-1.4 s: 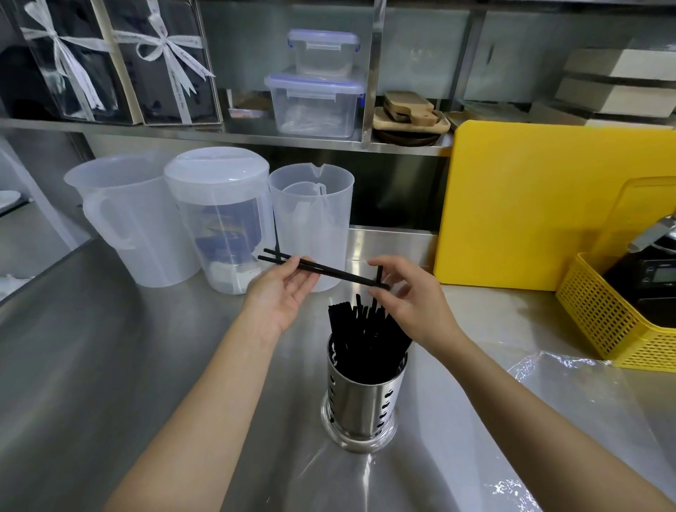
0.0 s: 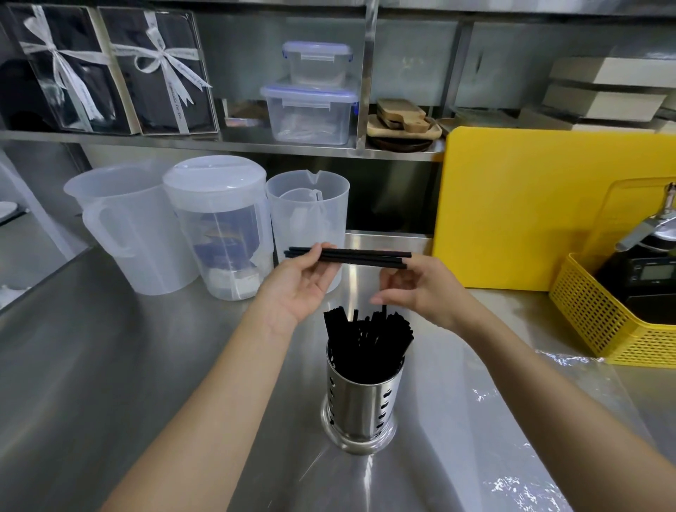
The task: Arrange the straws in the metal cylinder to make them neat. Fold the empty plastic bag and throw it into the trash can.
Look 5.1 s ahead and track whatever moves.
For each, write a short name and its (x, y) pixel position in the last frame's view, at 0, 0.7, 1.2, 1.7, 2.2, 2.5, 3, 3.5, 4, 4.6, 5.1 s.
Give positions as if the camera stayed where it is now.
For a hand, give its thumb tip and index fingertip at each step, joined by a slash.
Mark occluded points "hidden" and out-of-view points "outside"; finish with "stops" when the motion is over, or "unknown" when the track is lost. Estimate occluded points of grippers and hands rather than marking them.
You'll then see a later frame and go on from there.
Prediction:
small bunch of black straws: (349, 257) (406, 270) hidden hidden hidden hidden hidden hidden hidden hidden hidden
clear plastic bag: (547, 438) (547, 438) (547, 438) (547, 438) (547, 438) (563, 465) (582, 490) (580, 461) (586, 490) (605, 480) (609, 448)
left hand: (325, 247)/(327, 247) (320, 255)/(321, 250) (378, 281)/(374, 270) (546, 340)/(527, 301) (536, 443)/(510, 397) (528, 445)/(488, 393) (531, 438)/(494, 410) (480, 420)/(499, 418) (513, 418)/(510, 409) (555, 384)/(549, 358) (556, 427)/(552, 429)
right hand: (365, 299)/(365, 267) (389, 247)/(393, 274) (390, 295)/(398, 286) (569, 363)/(581, 307) (640, 469)/(658, 437) (636, 463)/(657, 449) (639, 463)/(638, 468) (669, 471)/(650, 457) outside/(666, 459) (644, 469)/(631, 454) (640, 442)/(641, 428)

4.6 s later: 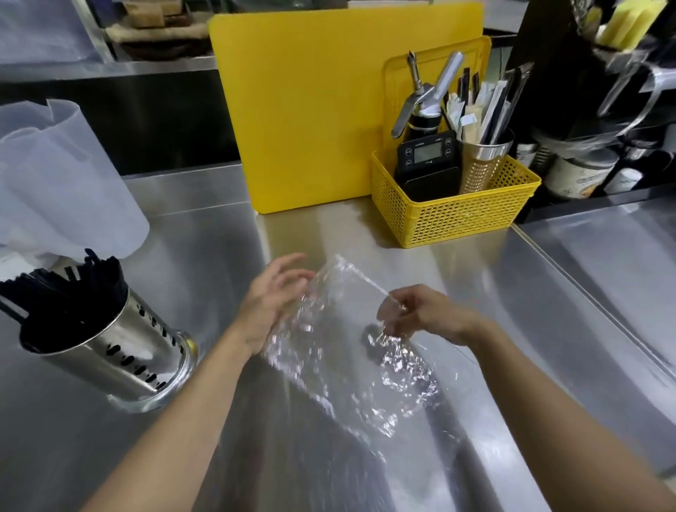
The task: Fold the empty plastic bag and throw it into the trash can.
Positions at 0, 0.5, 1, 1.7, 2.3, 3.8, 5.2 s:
clear plastic bag: (354, 354) (367, 324) (359, 359) (327, 357) (334, 362) outside outside
left hand: (307, 283)/(307, 260) (328, 321)/(323, 324) (301, 323)/(308, 321) (298, 352)/(269, 304) (286, 359)/(285, 361) outside outside
right hand: (390, 332)/(380, 323) (394, 310)/(394, 299) (406, 333)/(392, 324) (367, 361)/(361, 346) (374, 361)/(363, 339) outside outside

